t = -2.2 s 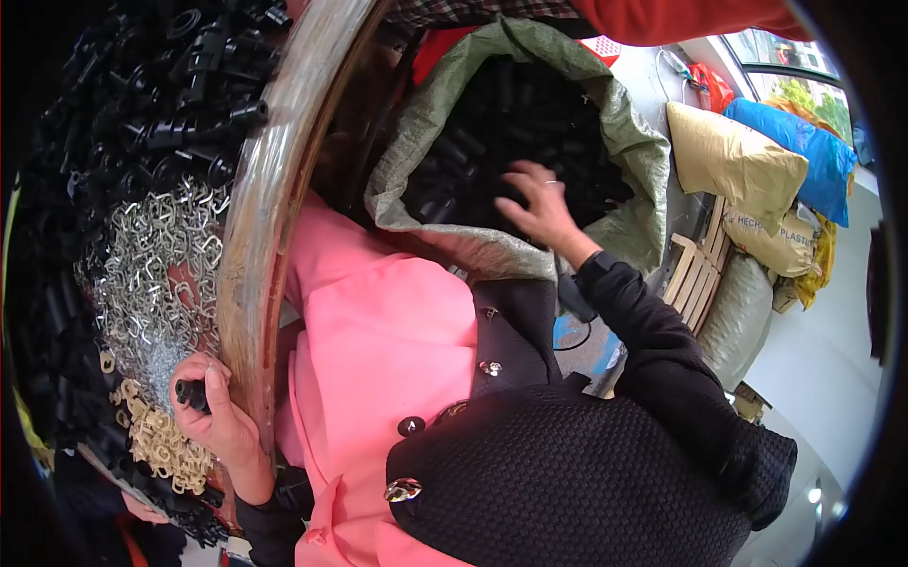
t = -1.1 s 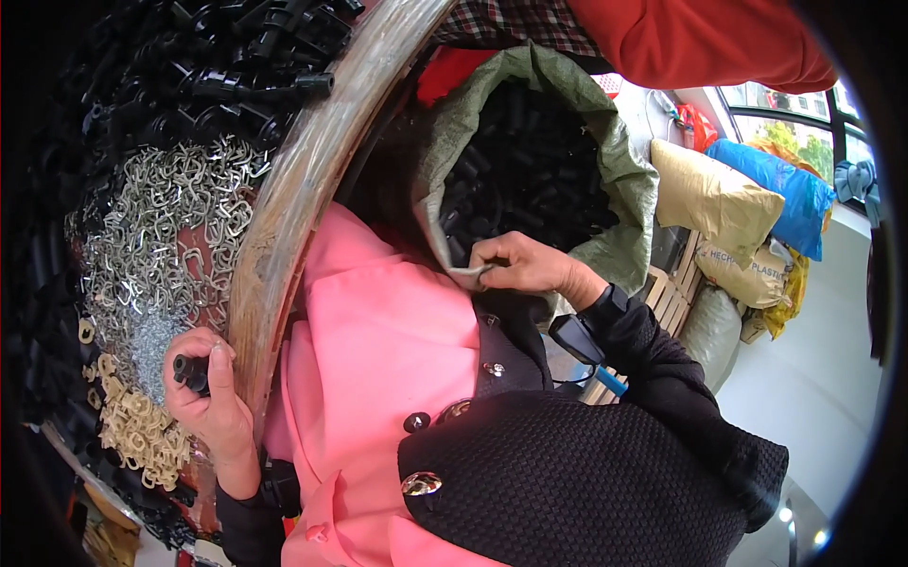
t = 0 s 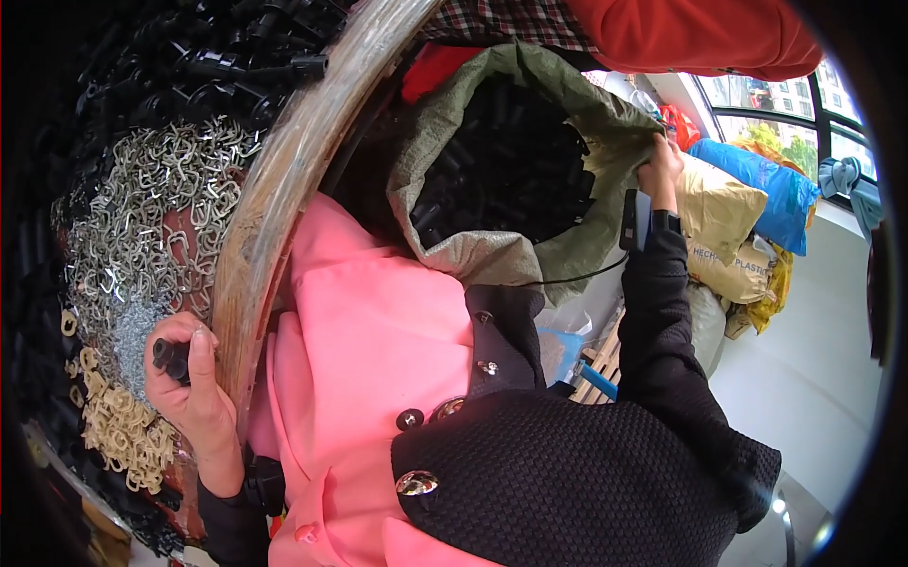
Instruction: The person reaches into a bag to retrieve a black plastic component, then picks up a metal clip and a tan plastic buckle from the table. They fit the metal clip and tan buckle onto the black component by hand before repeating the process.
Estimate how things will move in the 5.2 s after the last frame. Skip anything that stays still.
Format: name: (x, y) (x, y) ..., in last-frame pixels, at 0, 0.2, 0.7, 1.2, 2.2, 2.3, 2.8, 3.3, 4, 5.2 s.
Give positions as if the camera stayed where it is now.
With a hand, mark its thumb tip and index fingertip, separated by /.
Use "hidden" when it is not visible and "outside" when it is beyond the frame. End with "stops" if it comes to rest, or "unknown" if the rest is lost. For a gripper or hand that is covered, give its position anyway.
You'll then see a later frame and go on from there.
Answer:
green woven sack: (514, 170) (516, 178) (516, 177) (505, 183) (485, 205) (478, 216) (529, 197) (575, 241) (525, 174) (527, 186)
black plastic plug component: (172, 359) (175, 361) (183, 356) (190, 348) (187, 348) (189, 346) (176, 340) (168, 334) (168, 340) (183, 344)
left hand: (203, 334)/(192, 335) (204, 337)/(192, 336) (209, 329)/(199, 331) (213, 321)/(206, 324) (211, 320)/(202, 321) (213, 320)/(204, 319) (202, 317)/(199, 315) (194, 310)/(191, 306) (189, 313)/(188, 314) (205, 318)/(200, 320)
right hand: (657, 136)/(657, 134) (659, 137)/(662, 136) (504, 103)/(498, 80) (522, 132)/(513, 128) (467, 156)/(452, 152) (477, 162)/(464, 160) (539, 289)/(536, 265) (555, 293)/(551, 290) (624, 130)/(635, 126) (537, 162)/(539, 152)

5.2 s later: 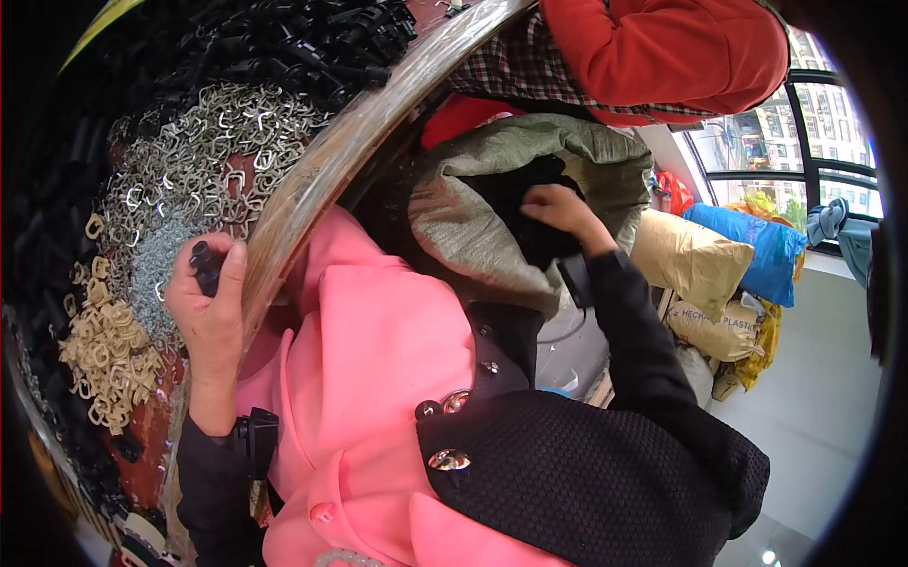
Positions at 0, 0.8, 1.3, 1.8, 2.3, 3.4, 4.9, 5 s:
green woven sack: (525, 206) (500, 168) (512, 202) (523, 205) stops
black plastic plug component: (207, 266) (200, 264) (200, 278) (200, 267) (195, 271) (200, 291) (210, 323) (209, 325)
left hand: (236, 248)/(230, 251) (234, 251)/(229, 251) (230, 261)/(225, 260) (230, 249)/(228, 250) (227, 253)/(223, 253) (232, 269)/(229, 267) (177, 302)/(213, 281) (177, 304)/(214, 282)
right hand: (535, 199)/(538, 191) (474, 298)/(455, 294) (559, 343)/(560, 331) (512, 304)/(512, 274) (541, 300)/(546, 280) (423, 229)/(410, 209) (247, 311)/(244, 304) (246, 312)/(242, 306)

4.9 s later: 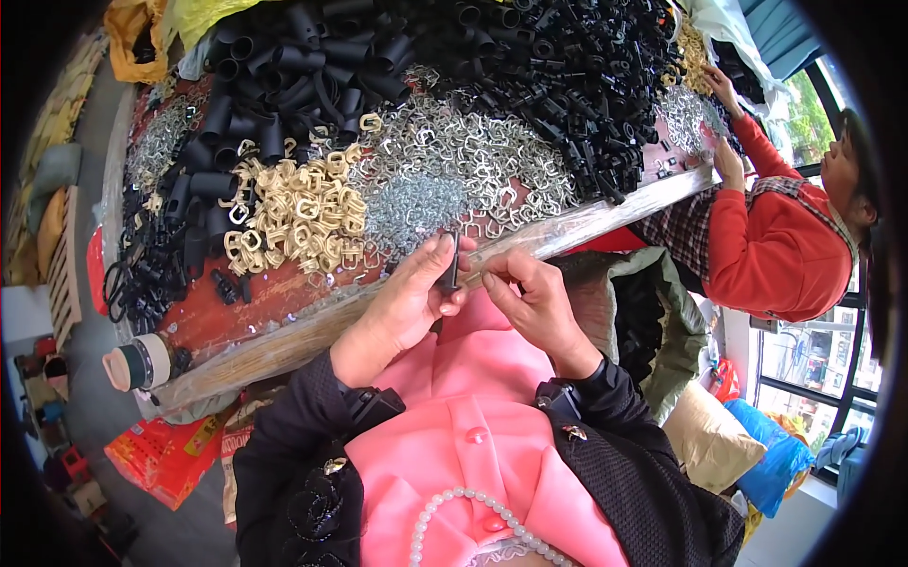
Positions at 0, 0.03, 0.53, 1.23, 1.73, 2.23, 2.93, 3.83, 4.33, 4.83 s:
black plastic plug component: (448, 265) (449, 266) (472, 267) (485, 272) (490, 270) (485, 255) (471, 254) (468, 245) (455, 226) (473, 230)
silver metal clip: hidden hidden hidden hidden hidden hidden hidden hidden (510, 191) (491, 240)
left hand: (441, 234)/(468, 242) (443, 236)/(469, 244) (457, 249)/(480, 246) (471, 272)/(490, 267) (476, 279)/(492, 270) (465, 259)/(482, 255) (455, 259)/(471, 255) (454, 252)/(468, 246) (439, 236)/(454, 226) (458, 240)/(473, 225)
right hand: (489, 278)/(491, 273) (489, 278)/(491, 273) (488, 285)/(489, 275) (492, 290)/(493, 282) (491, 290)/(499, 283) (559, 205)/(568, 202) (533, 184)/(543, 184) (514, 176)/(522, 176) (520, 188)/(519, 200) (499, 244)/(505, 248)

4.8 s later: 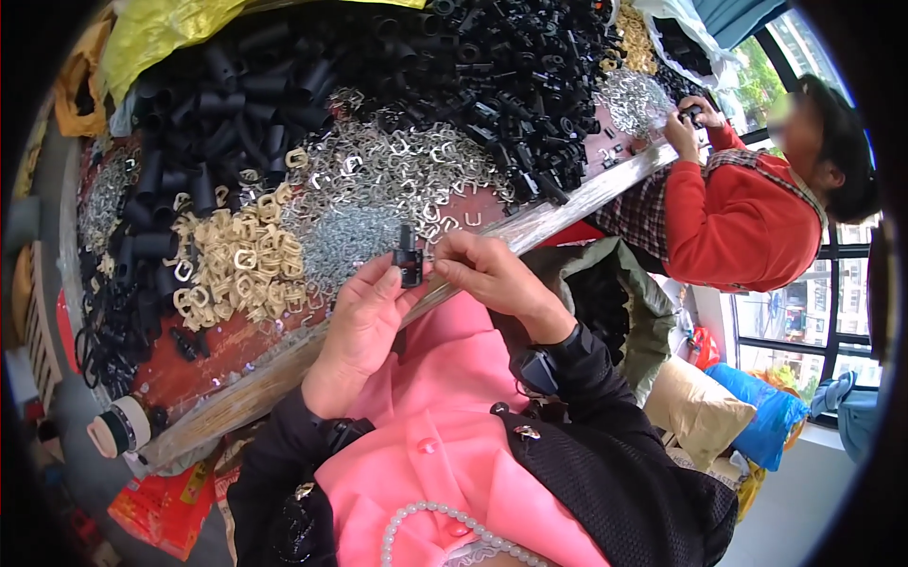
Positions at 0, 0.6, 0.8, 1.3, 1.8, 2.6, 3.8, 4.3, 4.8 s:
black plastic plug component: (407, 259) (422, 275) (425, 279) (378, 297) (262, 307) (340, 275) (365, 287) (203, 354) (197, 349)
silver metal clip: (428, 264) (428, 285) (429, 288) (381, 296) (267, 315) (345, 281) hidden hidden hidden
tan plastic buckle: hidden hidden hidden hidden hidden (362, 282) (369, 298) (210, 362) (203, 358)
left hand: (393, 273)/(407, 253) (406, 285)/(425, 273) (411, 290)/(431, 277) (367, 313)/(381, 297) (257, 324)/(266, 308) (335, 297)/(338, 272) (362, 307)/(374, 285) (217, 358)/(207, 342) (207, 358)/(194, 346)
right hand: (438, 267)/(445, 269) (445, 283)/(449, 277) (445, 289)/(446, 285) (403, 305)/(410, 285) (312, 302)/(312, 291) (367, 286)/(372, 277) (378, 300)/(380, 291) (394, 296)/(401, 287) (412, 274)/(415, 266)

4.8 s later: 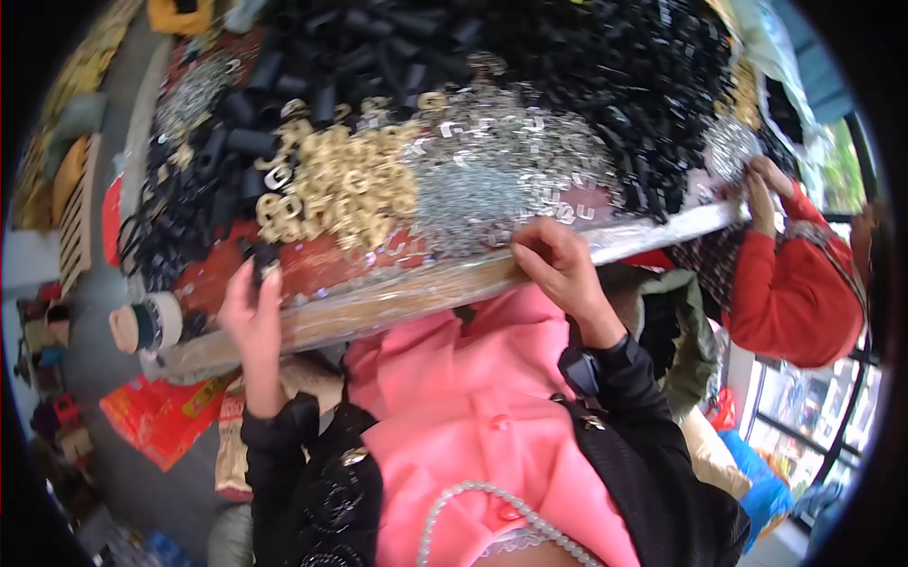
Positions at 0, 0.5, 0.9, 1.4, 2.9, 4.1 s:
black plastic plug component: (264, 264) (375, 255) (386, 257) (413, 231) (428, 226) (474, 275)
tan plastic buckle: (268, 274) (376, 267) (387, 269) (416, 243) (420, 235) (477, 269)
black plastic tube sleeve: hidden hidden hidden hidden (462, 71) (512, 274)
left hand: (273, 275)/(260, 260) (372, 272)/(372, 252) (389, 270)/(390, 251) (412, 246)/(413, 227) (414, 234)/(426, 217) (485, 273)/(488, 256)
right hand: (521, 247)/(525, 240) (606, 180)/(610, 169) (554, 104)/(558, 97) (552, 175)/(552, 183) (472, 85)/(484, 59) (498, 303)/(495, 247)

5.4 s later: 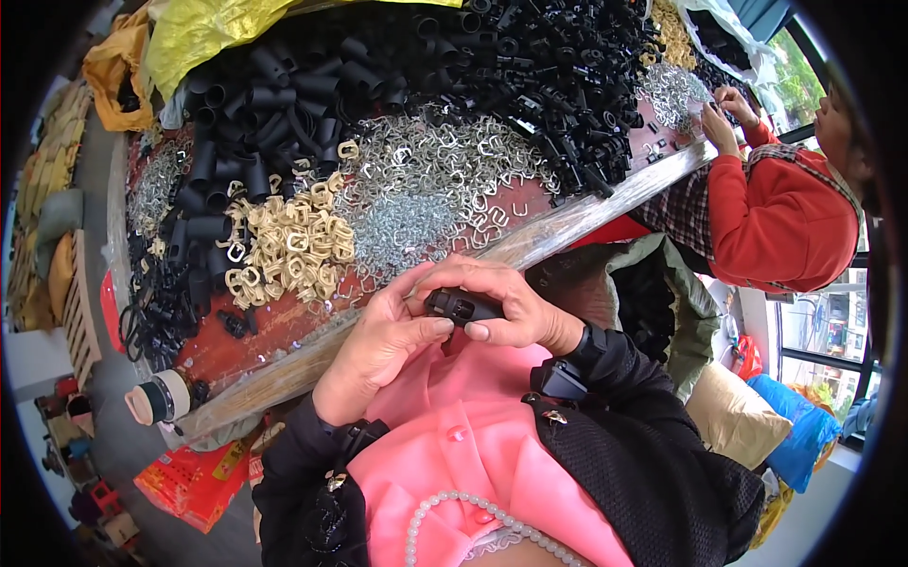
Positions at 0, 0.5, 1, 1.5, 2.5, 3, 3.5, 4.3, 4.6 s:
black plastic plug component: (438, 302) (446, 308) (448, 287) (503, 307) hidden hidden hidden hidden hidden
black plastic tube sleeve: (471, 308) (475, 318) (477, 305) (524, 320) hidden hidden hidden hidden hidden
black plastic plug component: (233, 325) (233, 325) (233, 325) (233, 325) (251, 325) (322, 316) (333, 304) (387, 274) (382, 273)
left hand: (445, 324)/(438, 266) (448, 329)/(441, 272) (450, 305)/(444, 261) (451, 319)/(445, 272) (238, 332)/(237, 300) (325, 330)/(331, 299) (354, 317)/(355, 293) (410, 265)/(403, 265) (408, 266)/(401, 265)
right hand: (473, 342)/(427, 292) (484, 349)/(439, 287) (489, 312)/(443, 267) (535, 314)/(511, 287) (517, 212)/(514, 203) (418, 257)/(416, 254) (412, 245)/(414, 240) (419, 250)/(417, 260) (416, 255)/(416, 267)

